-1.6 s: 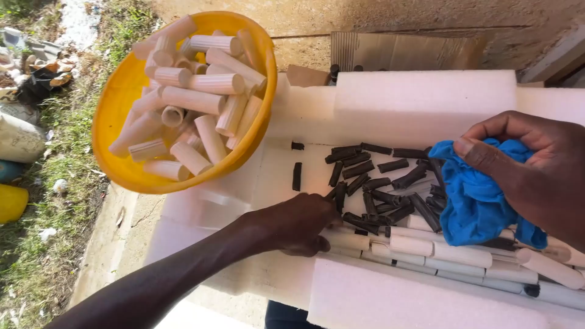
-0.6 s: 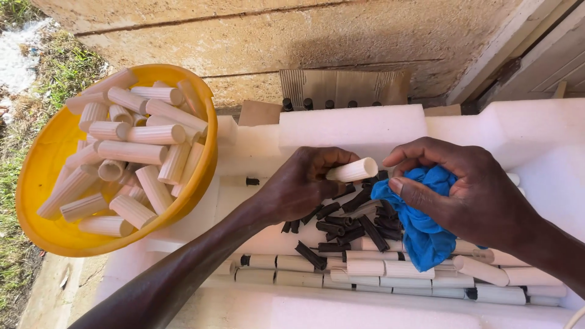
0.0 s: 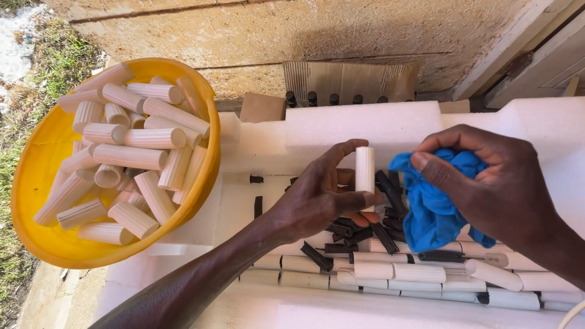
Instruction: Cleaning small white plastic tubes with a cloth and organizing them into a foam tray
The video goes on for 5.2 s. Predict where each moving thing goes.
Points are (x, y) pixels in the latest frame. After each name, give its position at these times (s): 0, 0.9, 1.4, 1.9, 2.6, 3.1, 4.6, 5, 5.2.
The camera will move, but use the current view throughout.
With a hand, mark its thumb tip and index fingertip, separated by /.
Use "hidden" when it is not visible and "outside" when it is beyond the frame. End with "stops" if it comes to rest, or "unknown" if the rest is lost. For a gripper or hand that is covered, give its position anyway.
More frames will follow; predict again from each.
blue cloth: (437, 201) (400, 243) (428, 224) (400, 246) (401, 229) (423, 216) (425, 223) (427, 226) (429, 234)
white ribbed plastic tube: (365, 178) (373, 190) (384, 211) (367, 180) (377, 216) (380, 215) (88, 165) stops
white ribbed plastic tube: hidden hidden hidden hidden hidden hidden (304, 266) (311, 270) (298, 235)
left hand: (377, 199)/(370, 144) (382, 246)/(383, 165) (401, 260)/(395, 163) (382, 233)/(375, 168) (372, 245)/(368, 187) (388, 248)/(373, 178) (292, 287)/(298, 256) (291, 285)/(279, 272) (288, 246)/(295, 228)
right hand: (418, 161)/(419, 161) (370, 229)/(364, 216) (398, 172)/(401, 170) (380, 214)/(380, 210) (374, 218)/(372, 209) (402, 185)/(392, 167) (402, 188)/(397, 181) (401, 190)/(396, 180) (397, 196)/(392, 194)

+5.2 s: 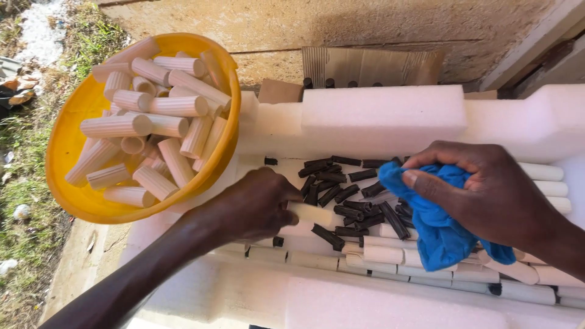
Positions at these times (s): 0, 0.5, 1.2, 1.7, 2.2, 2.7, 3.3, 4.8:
blue cloth: (441, 218) (454, 209) (446, 217) (422, 192) (424, 200) (438, 207) (447, 241) (444, 248)
white ribbed plastic tube: (309, 214) (380, 145) (393, 170) (392, 181) (400, 203) (408, 165) (413, 166) hidden
left hand: (299, 223)/(306, 208) (361, 150)/(379, 141) (388, 187)/(402, 185) (407, 210)/(416, 163) (406, 231)/(410, 186) (417, 204)/(419, 138) (420, 204)/(424, 144) (202, 124)/(92, 58)
right hand: (410, 178)/(405, 177) (424, 174)/(423, 164) (418, 171)/(417, 171) (398, 167)/(408, 158) (396, 179)/(403, 174) (424, 145)/(411, 149) (422, 158)/(389, 180) (413, 172)/(405, 210)

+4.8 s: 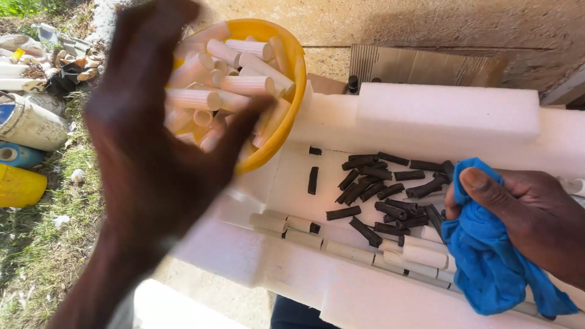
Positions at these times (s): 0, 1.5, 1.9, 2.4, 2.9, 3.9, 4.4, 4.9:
blue cloth: (489, 251) (482, 248) (486, 246) (497, 227) (522, 199) (475, 215) (481, 204) (484, 205)
short white ribbed plastic tube: (299, 224) (310, 221) (317, 225) (428, 159) (437, 149) (450, 140) (457, 157) (458, 162)
short black insert: (314, 228) (314, 228) (325, 226) (432, 163) (466, 152) hidden hidden hidden
left hand: (275, 90)/(203, 17) (307, 234)/(291, 220) (302, 239)/(292, 225) (412, 181)/(425, 155) (423, 174)/(416, 175) (449, 189)/(450, 149) (447, 200)/(460, 161) (439, 208)/(462, 174)
right hand: (465, 169)/(448, 209) (444, 190)/(438, 215) (445, 190)/(442, 216) (458, 174)/(441, 162) (490, 156)/(486, 152) (450, 180)/(446, 172) (460, 171)/(451, 158) (464, 172)/(452, 156)

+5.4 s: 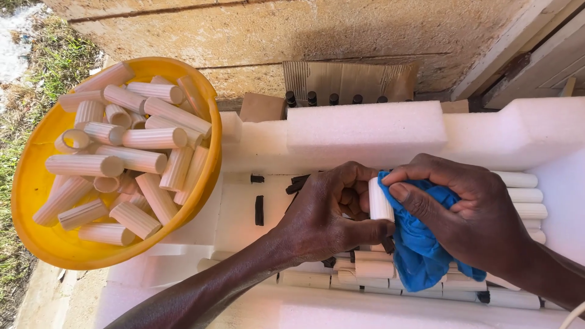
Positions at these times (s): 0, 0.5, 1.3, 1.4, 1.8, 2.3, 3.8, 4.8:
blue cloth: (422, 236) (405, 259) (442, 243) (437, 262) (431, 256) (432, 262) (432, 275) (439, 248)
short white ribbed plastic tube: (380, 201) (372, 206) (398, 192) (391, 176) (360, 154) hidden (200, 99) (200, 99)
left hand: (394, 229)/(389, 186) (368, 240)/(378, 200) (407, 226)/(403, 171) (402, 212)/(398, 157) (382, 185)/(354, 136) (156, 173)/(91, 134) (266, 290)/(249, 278) (365, 224)/(370, 212)
right hand: (395, 191)/(387, 185) (381, 231)/(368, 229) (426, 139)/(376, 182) (410, 160)/(375, 196) (408, 172)/(390, 207) (394, 182)/(387, 215) (383, 214)/(383, 234) (392, 203)/(377, 174)

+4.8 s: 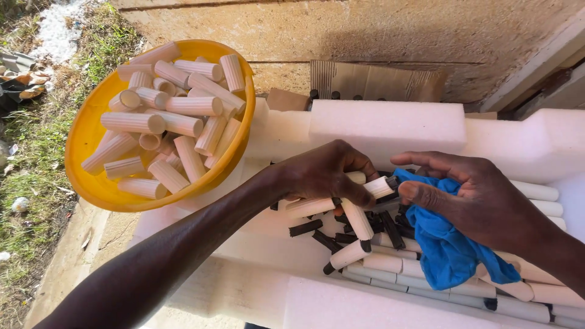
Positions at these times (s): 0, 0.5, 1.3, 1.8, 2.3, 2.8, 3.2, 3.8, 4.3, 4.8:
blue cloth: (445, 238) (467, 201) (488, 207) (498, 219) (516, 207) (450, 211) (435, 231) (447, 227) (422, 239) (453, 207)
white ribbed plastic tube: (375, 189) (422, 150) (423, 169) (420, 178) (378, 152) (415, 170) (408, 174) (419, 186) (402, 171) (417, 187)
white ribbed plastic tube: (353, 178) (360, 145) (356, 160) (370, 169) (350, 154) (386, 177) (380, 179) (388, 187) (379, 182) (385, 191)
white ribbed plastic tube: (311, 207) (327, 190) hidden hidden (283, 176) stops
white ribbed plastic tube: (357, 219) (391, 178) (384, 184) (368, 178) (352, 173) (336, 167) stops
white ribbed plastic tube: (347, 255) (398, 208) (392, 211) stops
short black insert: (392, 183) (452, 140) (441, 158) (443, 166) (449, 176) hidden hidden hidden hidden hidden
left hand: (373, 206)/(380, 198) (395, 167)/(393, 155) (372, 175)/(389, 164) (407, 198)/(414, 151) (382, 162)/(383, 141) (430, 198)/(440, 171) (413, 205)/(416, 166) (434, 212)/(421, 167) (415, 207)/(409, 161) (417, 218)/(423, 165)
right hand: (402, 190)/(391, 163) (448, 155)/(451, 137) (446, 172)/(443, 160) (448, 180)/(448, 159) (467, 171)/(467, 159) (456, 139)/(462, 182) (413, 193)/(410, 184) (427, 164)/(430, 168) (412, 205)/(401, 190) (437, 163)/(434, 153)

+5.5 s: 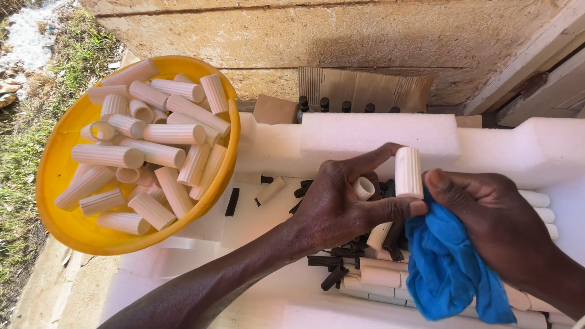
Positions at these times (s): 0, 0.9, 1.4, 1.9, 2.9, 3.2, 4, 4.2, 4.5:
blue cloth: (448, 260) (445, 261) (450, 230) (455, 246) (449, 241) (442, 251) (488, 218) (483, 259) (463, 266)
white ribbed plastic tube: (409, 174) (138, 187) stops
white ribbed plastic tube: (363, 188) (392, 189) (406, 190) (399, 193) (427, 214) (425, 221) (438, 203) (456, 209) (442, 192)
left hand: (417, 206)/(408, 150) (401, 177)/(359, 124) (414, 221)/(420, 171) (411, 210)/(404, 209) (455, 256)/(448, 213) (449, 252)/(442, 210) (455, 247)/(434, 145) (470, 257)/(466, 167) (458, 228)/(453, 161)
right hand: (431, 176)/(419, 213) (421, 181)/(416, 215) (439, 152)/(446, 190) (404, 214)/(411, 201) (451, 162)/(429, 187) (420, 200)/(432, 210) (507, 114)/(481, 172) (461, 143)/(442, 168) (465, 164)/(412, 185)

